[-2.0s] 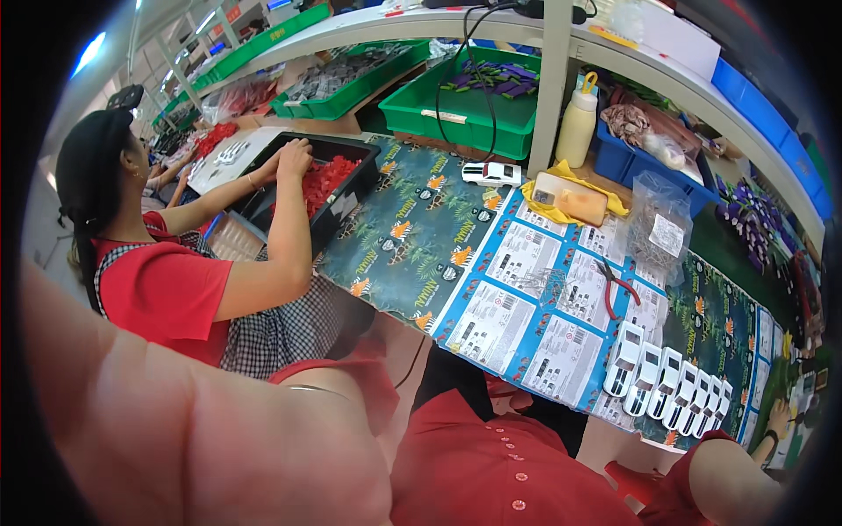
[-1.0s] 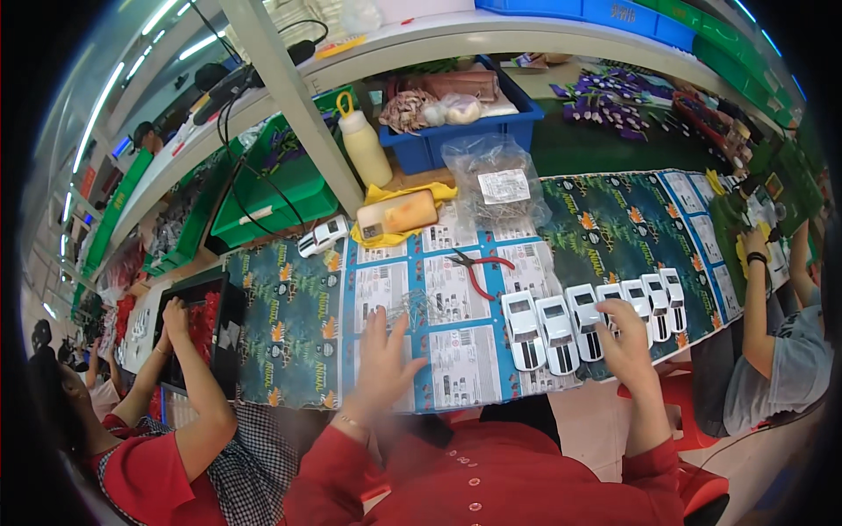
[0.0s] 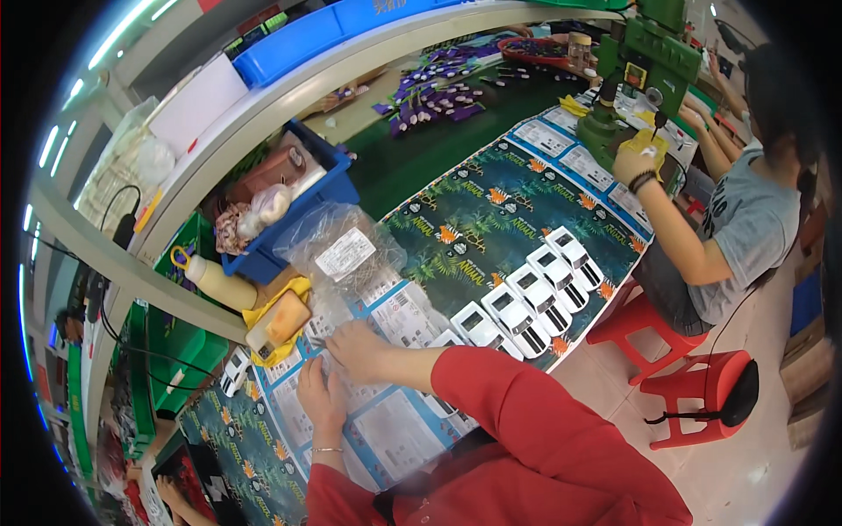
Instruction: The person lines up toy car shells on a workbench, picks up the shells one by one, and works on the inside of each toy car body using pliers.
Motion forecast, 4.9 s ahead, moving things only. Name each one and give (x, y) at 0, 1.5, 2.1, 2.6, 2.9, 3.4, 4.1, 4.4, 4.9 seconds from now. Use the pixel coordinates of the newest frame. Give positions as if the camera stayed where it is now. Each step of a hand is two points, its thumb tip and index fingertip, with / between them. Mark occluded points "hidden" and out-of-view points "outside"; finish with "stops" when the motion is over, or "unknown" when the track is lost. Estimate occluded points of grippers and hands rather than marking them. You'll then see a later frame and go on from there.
red-handled pliers: (324, 342) (551, 279) (452, 333) (354, 371) (331, 361) (325, 365) (337, 409) (358, 447) (369, 456)
white toy car shell: (441, 401) (358, 443) (298, 485) (289, 489) (282, 497) (277, 503) (297, 471) (316, 476) (305, 504)
white toy car shell: (450, 347) (407, 428) (323, 482) (308, 487) stops
white toy car shell: (484, 334) (429, 404) (343, 461) (333, 463) stops
white toy car shell: (516, 321) (454, 387) (364, 447) (354, 451) stops
white toy car shell: (539, 299) (476, 368) (378, 433) (371, 433) stops
white toy car shell: (558, 276) (498, 343) (392, 414) stops
white toy car shell: (575, 258) (517, 319) (409, 392) stops
white toy car shell: hidden (545, 290) (454, 355) (432, 378) stops
left hand: (334, 375)/(320, 360) (416, 445)/(400, 427) (320, 479)/(292, 471) (289, 489)/(283, 471) (286, 505)/(284, 480) (285, 511)/(285, 479) (334, 485)/(313, 444) (361, 475)/(323, 437) (318, 504)/(315, 454)
right hand: (349, 365)/(340, 342) (551, 279)/(550, 267) (471, 331)/(471, 309) (388, 361)/(381, 348) (360, 357)/(358, 342) (358, 352)/(349, 344) (364, 399)/(371, 390) (383, 441)/(381, 429) (399, 445)/(392, 442)

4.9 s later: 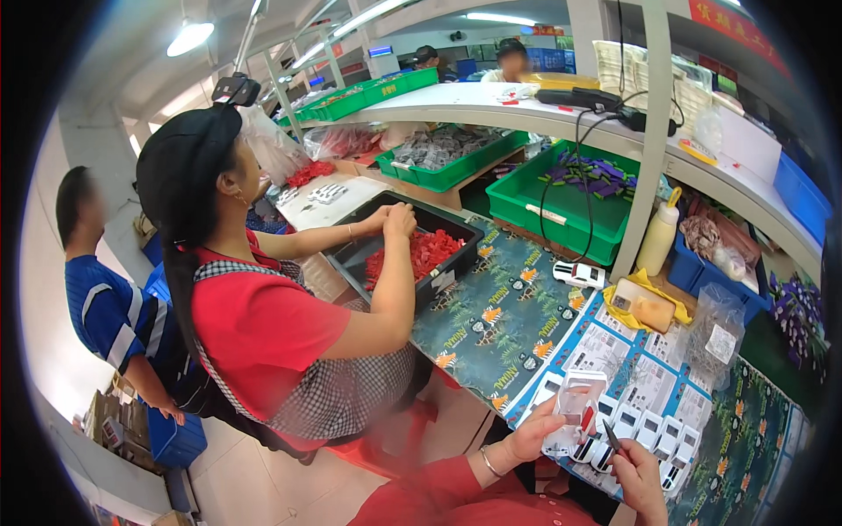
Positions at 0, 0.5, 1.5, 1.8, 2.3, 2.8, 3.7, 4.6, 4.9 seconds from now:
red-handled pliers: (616, 442) (610, 447) (592, 445) (587, 440) (581, 429) (583, 425) (596, 458) (605, 440) (612, 435)
white toy car shell: (575, 412) (567, 383) (561, 379) (553, 380) (558, 385) (568, 392) (475, 321) stops
white toy car shell: (543, 398) (543, 398) (543, 398) (543, 398) (543, 398) (543, 398) (543, 398) (536, 379) (529, 379)
left hand: (559, 417)/(587, 391) (546, 388)/(558, 352) (563, 408)/(556, 353) (551, 414)/(548, 354) (550, 419)/(556, 370) (550, 421)/(563, 373) (497, 343)/(499, 315) (532, 367)/(547, 358) (524, 375)/(541, 369)
right hand: (618, 459)/(611, 451) (607, 463)/(607, 448) (588, 462)/(594, 445) (586, 456)/(592, 439) (592, 452)/(597, 438) (595, 445)/(601, 434) (614, 476)/(578, 475) (613, 468)/(591, 447) (620, 453)/(603, 434)

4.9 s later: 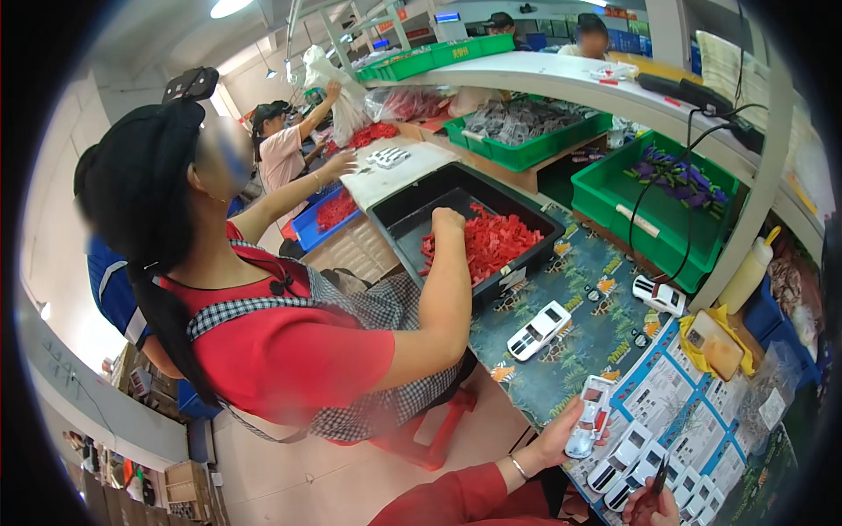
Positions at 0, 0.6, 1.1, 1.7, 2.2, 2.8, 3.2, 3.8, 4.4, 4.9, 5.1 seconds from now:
red-handled pliers: (653, 493) (659, 465) (714, 422) (712, 423) (646, 502) (631, 502) (631, 503) (628, 510) (623, 503) (618, 499) (618, 494)
white toy car shell: (589, 417) (601, 408) (622, 422) (632, 425) (666, 493) (696, 469) (700, 492) (685, 466) (702, 484) (698, 473) (694, 472)
left hand: (580, 401)/(598, 396) (576, 408)/(595, 401) (569, 404)/(592, 402) (572, 412)/(589, 398) (617, 508)/(651, 455) (579, 458)/(627, 426) (578, 458)/(631, 432) (588, 440)/(601, 386) (591, 464)/(610, 401) (595, 461)/(604, 398) (589, 462)/(602, 397)
right hand: (655, 517)/(644, 487) (644, 489)/(651, 461) (711, 443)/(717, 430) (706, 447)/(711, 438) (635, 513)/(643, 493) outside/(628, 495) outside/(623, 505) outside/(625, 505) outside/(627, 499) (609, 524)/(621, 499) (610, 517)/(624, 493)

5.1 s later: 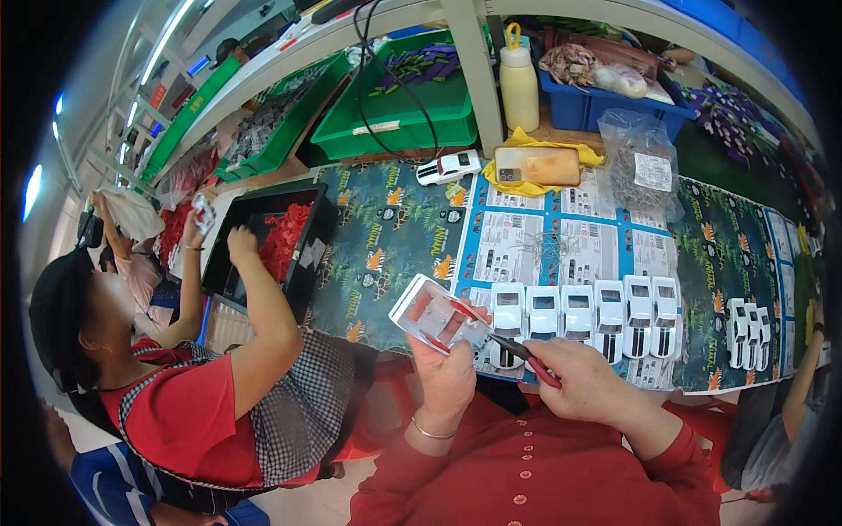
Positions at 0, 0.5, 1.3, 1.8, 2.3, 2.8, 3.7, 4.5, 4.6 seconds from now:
red-handled pliers: (526, 356) (516, 350) (516, 352) (559, 341) (566, 270) (540, 245) (546, 249) (557, 301) (556, 301)
white toy car shell: (439, 320) (468, 326) (430, 340) (397, 282) (227, 209) stops
white toy car shell: (508, 322) (508, 322) (508, 322) (508, 322) (501, 321) (493, 315) (451, 321) (476, 302) (475, 302)
left hand: (466, 349)/(421, 290) (476, 350)/(451, 298) (477, 358)/(442, 300) (411, 303)/(381, 270) (515, 333)/(500, 300) (515, 334)/(498, 296) (464, 333)/(461, 291) (471, 318)/(480, 263) (466, 317)/(478, 262)
right hand: (540, 380)/(531, 352) (546, 372)/(537, 350) (548, 380)/(534, 346) (574, 364)/(567, 335) (583, 290)/(579, 273) (564, 263)/(557, 249) (567, 267)/(565, 255) (557, 323)/(558, 308) (557, 327)/(557, 311)

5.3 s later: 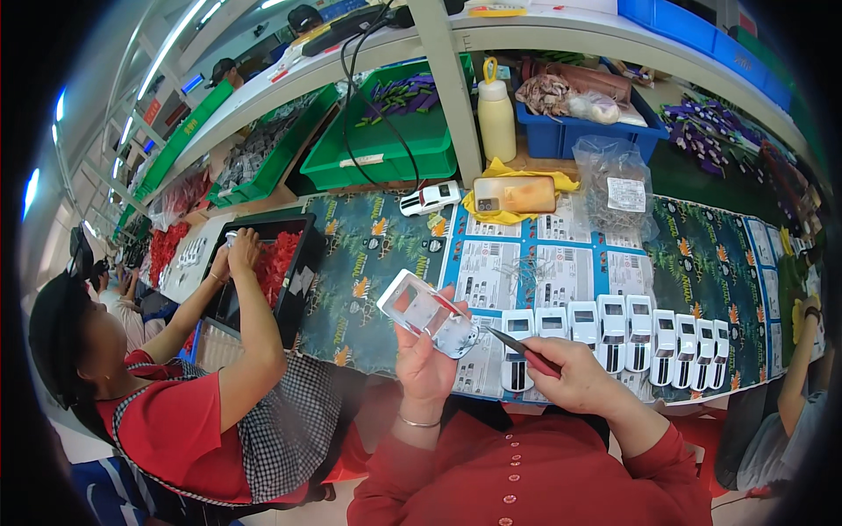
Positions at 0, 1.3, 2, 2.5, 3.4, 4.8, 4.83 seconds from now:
red-handled pliers: (524, 350) (503, 360) (500, 360) (501, 359) (495, 349) (551, 317) (558, 312)
white toy car shell: (429, 314) hidden (419, 328) (428, 327) (446, 327) (342, 312) (343, 313)
right hand: (530, 372)/(521, 350) (517, 382)/(507, 360) (515, 381)/(508, 365) (520, 381)/(511, 359) (531, 360)/(521, 349) (562, 346)/(556, 319) (569, 334)/(564, 309)

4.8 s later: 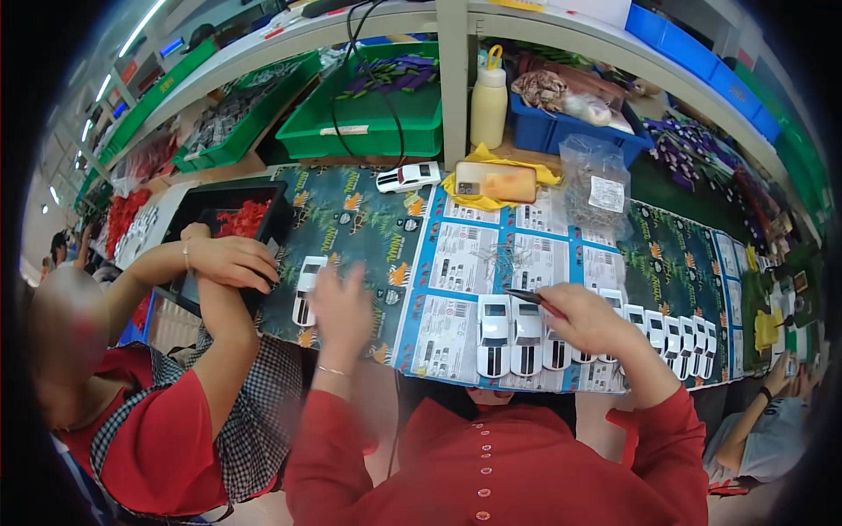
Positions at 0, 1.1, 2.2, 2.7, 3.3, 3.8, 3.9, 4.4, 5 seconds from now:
red-handled pliers: (537, 300) (509, 298) (494, 355) (486, 360) (487, 359) (478, 352) (477, 352) (477, 351) (534, 311)
white toy car shell: (493, 335) (435, 320) (403, 322) (405, 329) (404, 321) (421, 324) (421, 324) (428, 323) (329, 288)
left hand: (366, 293)/(358, 264) (439, 354)/(437, 301) (393, 346)/(388, 291) (388, 358)/(389, 299) (433, 339)/(396, 292) (443, 351)/(415, 305) (444, 352)/(418, 306) (447, 359)/(426, 305) (349, 304)/(325, 272)
right hand: (547, 322)/(542, 297) (513, 315)/(516, 306) (503, 374)/(494, 357) (496, 379)/(490, 359) (495, 377)/(489, 359) (501, 371)/(495, 349) (505, 373)/(495, 348) (508, 370)/(495, 347) (549, 326)/(547, 309)

